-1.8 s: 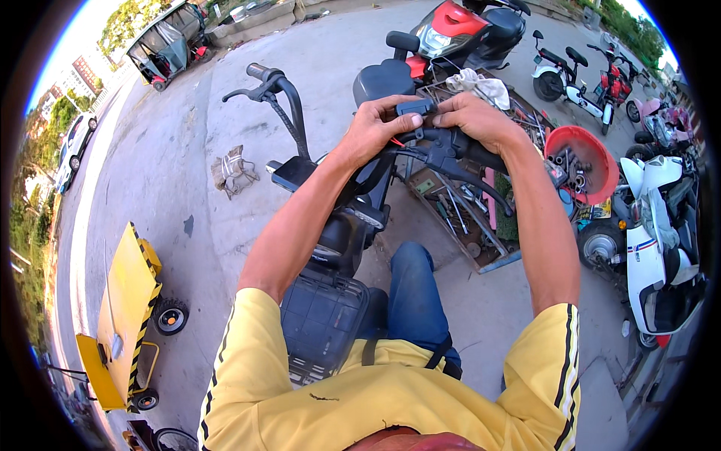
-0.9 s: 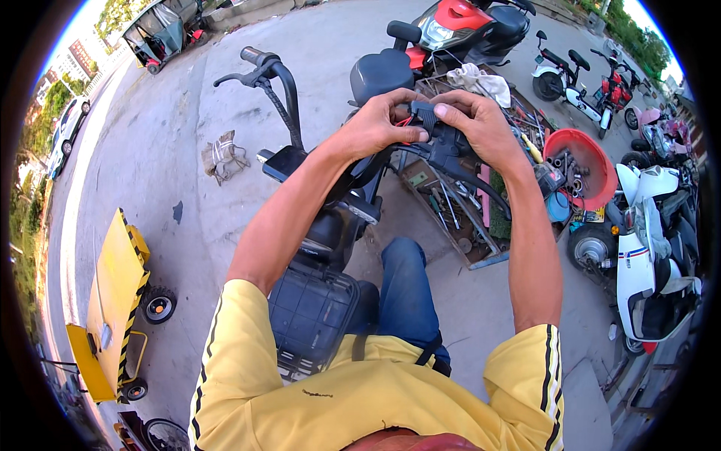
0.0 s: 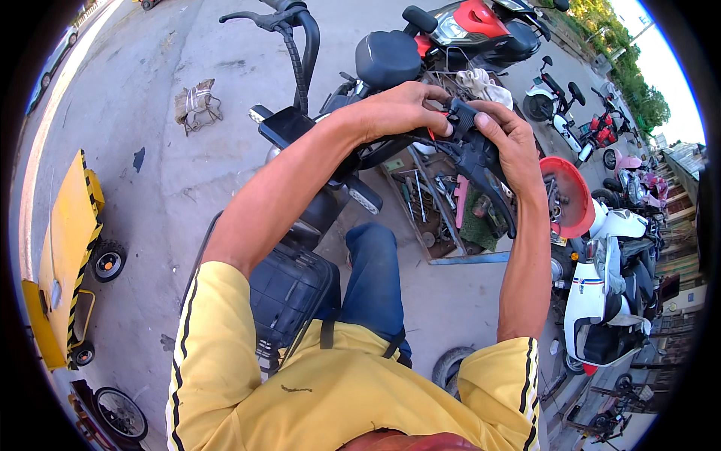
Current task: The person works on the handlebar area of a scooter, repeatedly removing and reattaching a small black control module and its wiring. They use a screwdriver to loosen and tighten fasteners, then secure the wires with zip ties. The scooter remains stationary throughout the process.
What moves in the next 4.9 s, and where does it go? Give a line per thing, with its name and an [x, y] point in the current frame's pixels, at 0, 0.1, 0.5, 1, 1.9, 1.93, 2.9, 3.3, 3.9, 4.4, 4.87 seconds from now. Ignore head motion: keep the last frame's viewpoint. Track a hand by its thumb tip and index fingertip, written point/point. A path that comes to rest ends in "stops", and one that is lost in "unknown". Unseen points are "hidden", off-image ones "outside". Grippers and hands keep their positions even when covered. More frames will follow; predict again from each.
small black display module with red wires: [461, 115] [461, 114] [466, 115] [463, 116] [461, 116] [462, 116] [453, 110] [460, 116] [455, 114] [450, 107] [442, 105]
left hand: [449, 130]/[449, 110] [448, 117]/[448, 106] [450, 122]/[449, 108] [445, 111]/[448, 104] [434, 115]/[442, 107] [434, 115]/[440, 107] [423, 116]/[421, 110] [448, 123]/[454, 94] [444, 129]/[446, 96] [447, 116]/[443, 93] [441, 120]/[438, 88]
right hand: [478, 118]/[467, 109] [477, 117]/[467, 108] [484, 116]/[473, 110] [478, 119]/[469, 110] [478, 125]/[472, 108] [478, 125]/[472, 108] [473, 119]/[467, 109] [485, 116]/[473, 105] [487, 112]/[476, 101] [483, 111]/[474, 99] [478, 111]/[471, 95]

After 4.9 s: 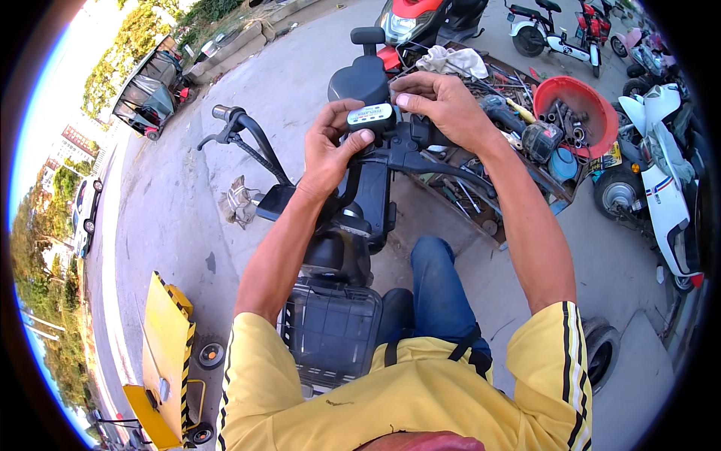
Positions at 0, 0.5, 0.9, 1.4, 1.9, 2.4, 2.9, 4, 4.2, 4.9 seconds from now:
small black display module with red wires: [371, 117] [329, 95] [327, 93] [325, 92] [337, 89] [347, 86] [362, 100] [380, 103] stops
left hand: [374, 132]/[361, 105] [305, 106]/[335, 91] [300, 103]/[342, 90] [307, 97]/[352, 88] [312, 94]/[357, 91] [322, 95]/[363, 88] [351, 107]/[356, 89] [374, 128]/[371, 94] [373, 123]/[373, 102] [380, 122]/[384, 109]
right hand: [401, 101]/[394, 90] [402, 102]/[397, 91] [402, 103]/[397, 93] [404, 104]/[398, 93] [400, 110]/[397, 109] [395, 113]/[393, 109] [404, 104]/[397, 97] [395, 108]/[391, 89] [396, 110]/[393, 90] [396, 114]/[388, 93]

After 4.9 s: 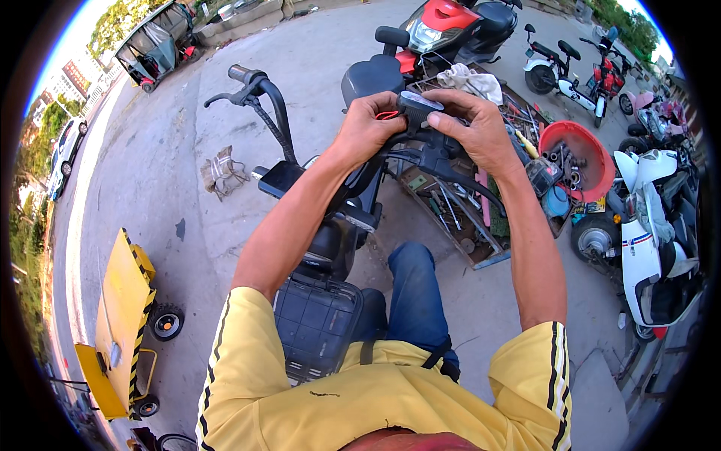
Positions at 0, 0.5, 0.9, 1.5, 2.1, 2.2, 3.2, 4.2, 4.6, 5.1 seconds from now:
small black display module with red wires: [418, 109] [416, 112] [413, 119] [409, 119] [405, 119] [406, 118] [403, 118] [401, 118] [390, 116] [384, 91]
left hand: [407, 123]/[414, 112] [393, 129]/[399, 121] [394, 131]/[403, 115] [393, 140]/[401, 114] [402, 132]/[401, 109] [404, 133]/[402, 109] [397, 119]/[403, 111] [400, 134]/[395, 104] [390, 132]/[374, 92] [360, 95]/[387, 87]
right hand: [431, 120]/[425, 98] [430, 126]/[423, 104] [429, 123]/[423, 109] [423, 121]/[422, 111] [424, 112]/[421, 111] [423, 112]/[421, 111] [424, 110]/[419, 112] [432, 107]/[425, 104] [429, 114]/[422, 106] [424, 123]/[421, 118]

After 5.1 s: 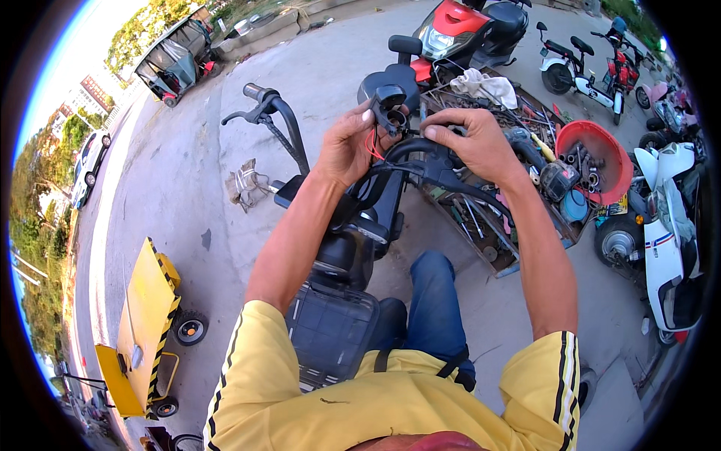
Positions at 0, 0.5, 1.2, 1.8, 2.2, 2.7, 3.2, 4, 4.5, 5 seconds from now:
small black display module with red wires: [389, 104] [403, 107] [407, 121] [410, 116] [412, 112] [402, 107] [401, 111] [409, 113] [388, 113] [381, 118]
left hand: [364, 110]/[393, 99] [376, 104]/[392, 112] [396, 102]/[401, 124] [395, 101]/[403, 123] [393, 102]/[402, 122] [385, 116]/[399, 99] [390, 126]/[394, 97] [395, 129]/[398, 96] [397, 138]/[391, 98] [387, 138]/[375, 98]
right hand: [430, 133]/[428, 128] [416, 135]/[417, 120] [421, 131]/[425, 121] [424, 130]/[428, 120] [425, 132]/[426, 122] [427, 133]/[431, 125] [427, 134]/[432, 126] [427, 134]/[429, 127] [416, 133]/[418, 123] [406, 135]/[411, 129]

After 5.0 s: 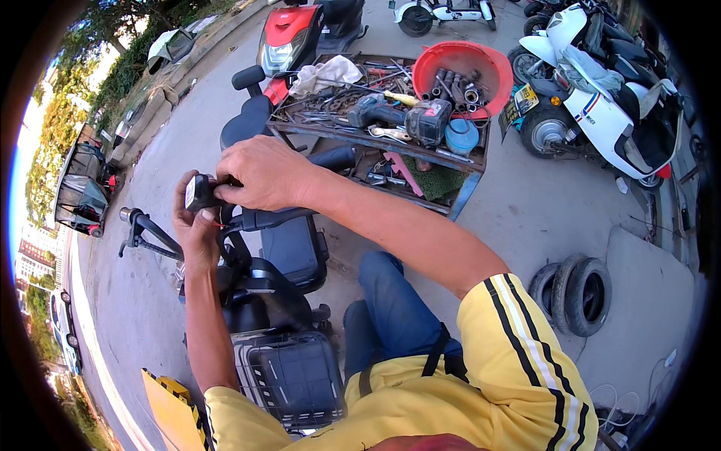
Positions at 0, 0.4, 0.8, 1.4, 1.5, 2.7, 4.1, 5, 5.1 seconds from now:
small black display module with red wires: [201, 193] [205, 191] [221, 209] [218, 191] [213, 186] hidden [173, 184] [214, 200] [216, 206]
left hand: [211, 209]/[197, 172] [222, 202]/[205, 174] [240, 226]/[214, 192] [229, 206]/[218, 175] [219, 200]/[214, 169] [209, 187]/[216, 159] [167, 194]/[169, 177] [225, 221]/[206, 185] [230, 225]/[205, 190]
right hand: [225, 195]/[232, 183] [231, 185]/[237, 173] [247, 198]/[244, 188] [243, 189]/[247, 180] [238, 184]/[244, 175] [237, 165]/[240, 162] [243, 167]/[244, 165] [243, 191]/[241, 182] [241, 195]/[240, 185]

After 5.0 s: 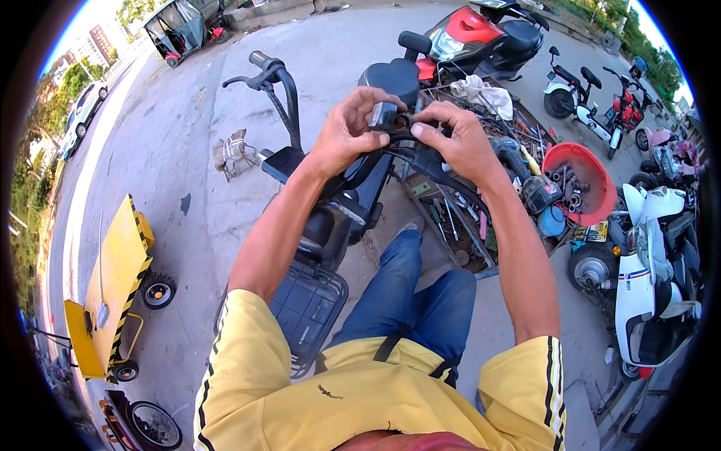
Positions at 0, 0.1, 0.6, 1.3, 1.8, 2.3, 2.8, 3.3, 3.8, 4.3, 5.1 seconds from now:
small black display module with red wires: [386, 117] [386, 122] [392, 132] [384, 133] [384, 129] [383, 122] [384, 113] [380, 109] [380, 113] [382, 121] [380, 127]
left hand: [388, 140]/[392, 101] [389, 146]/[390, 104] [393, 162]/[392, 116] [388, 150]/[387, 124] [399, 139]/[394, 122] [401, 133]/[393, 117] [393, 115]/[388, 105] [383, 103]/[383, 101] [394, 116]/[388, 104] [399, 131]/[393, 103] [392, 148]/[384, 97]
right hand: [415, 132]/[415, 124] [414, 133]/[413, 125] [418, 138]/[420, 128] [413, 147]/[417, 133] [414, 142]/[417, 132] [413, 136]/[416, 128] [415, 130]/[413, 122] [415, 131]/[415, 121] [417, 131]/[415, 120] [415, 134]/[414, 121] [409, 144]/[412, 133]

